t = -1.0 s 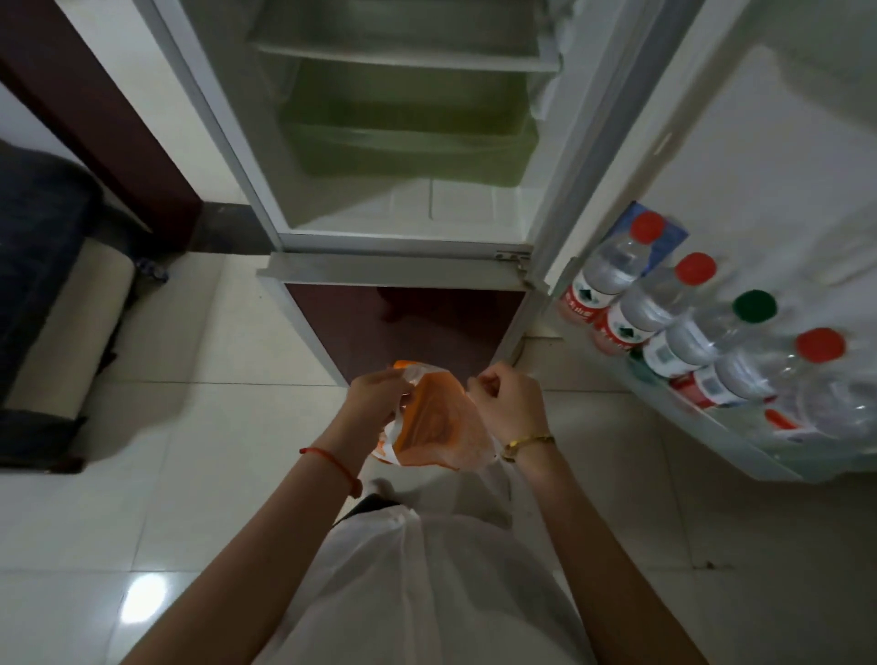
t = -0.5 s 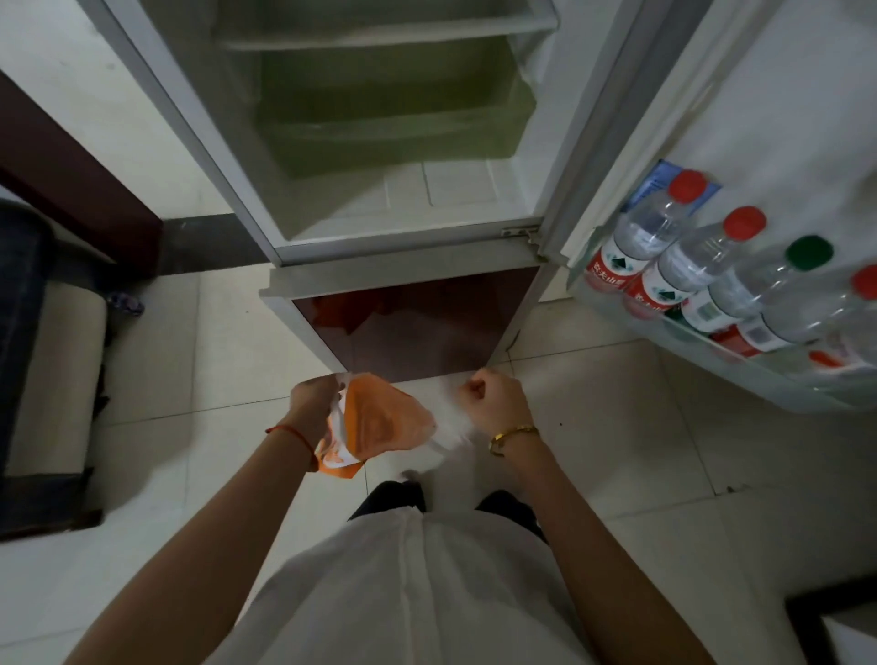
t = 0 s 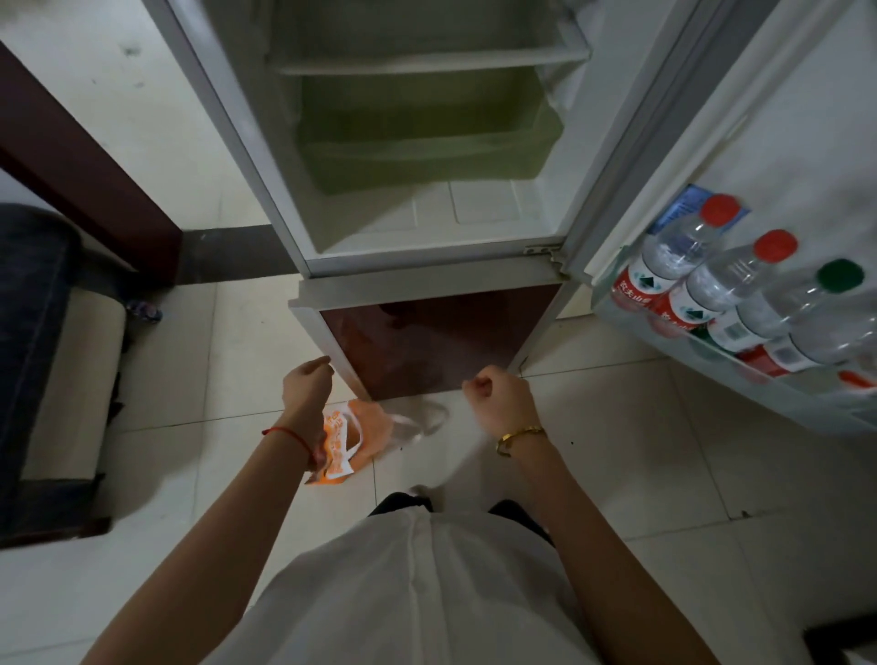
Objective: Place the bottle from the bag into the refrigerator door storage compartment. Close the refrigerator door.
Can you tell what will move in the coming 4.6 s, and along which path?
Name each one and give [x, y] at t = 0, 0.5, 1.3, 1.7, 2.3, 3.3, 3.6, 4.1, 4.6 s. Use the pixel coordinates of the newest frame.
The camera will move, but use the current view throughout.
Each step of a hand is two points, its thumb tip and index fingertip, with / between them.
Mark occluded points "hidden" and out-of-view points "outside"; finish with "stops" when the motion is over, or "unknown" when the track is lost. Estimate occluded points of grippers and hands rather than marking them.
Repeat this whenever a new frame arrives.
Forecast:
maroon upper refrigerator door: [788, 165] [788, 165] [788, 165] [788, 165] outside outside outside outside [757, 119]
left hand: [328, 372]/[333, 361] [447, 304]/[457, 287] outside outside outside outside outside outside outside
right hand: [467, 381]/[473, 388] [552, 353]/[554, 351] outside outside outside outside outside outside outside

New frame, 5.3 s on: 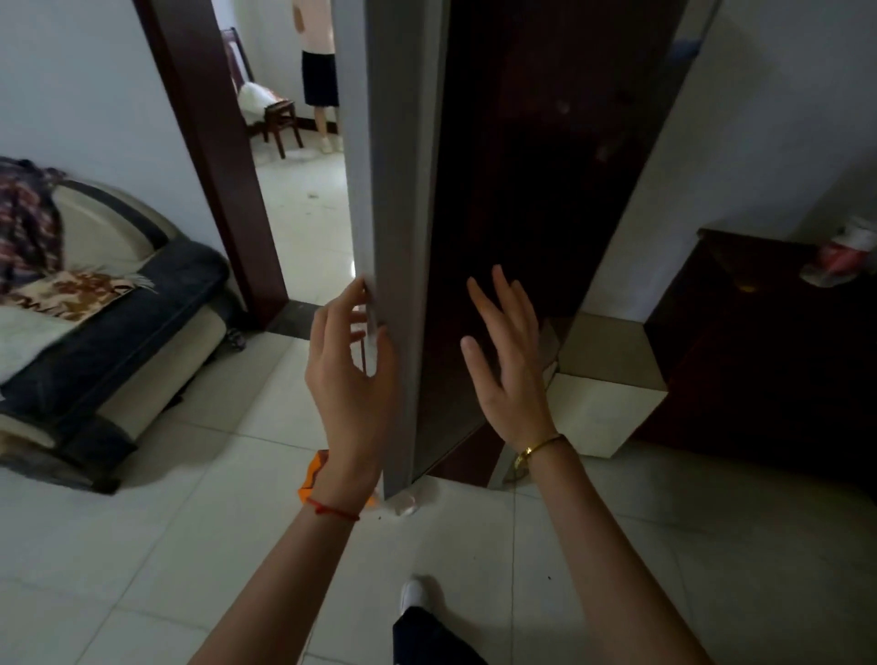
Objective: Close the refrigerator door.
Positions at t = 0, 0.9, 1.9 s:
maroon upper refrigerator door: [500, 192] [466, 138] [484, 135]
left hand: [381, 327]/[357, 275] [382, 226]/[362, 178] [410, 209]/[399, 162]
right hand: [466, 333]/[473, 281] [431, 225]/[436, 186] [453, 209]/[457, 172]

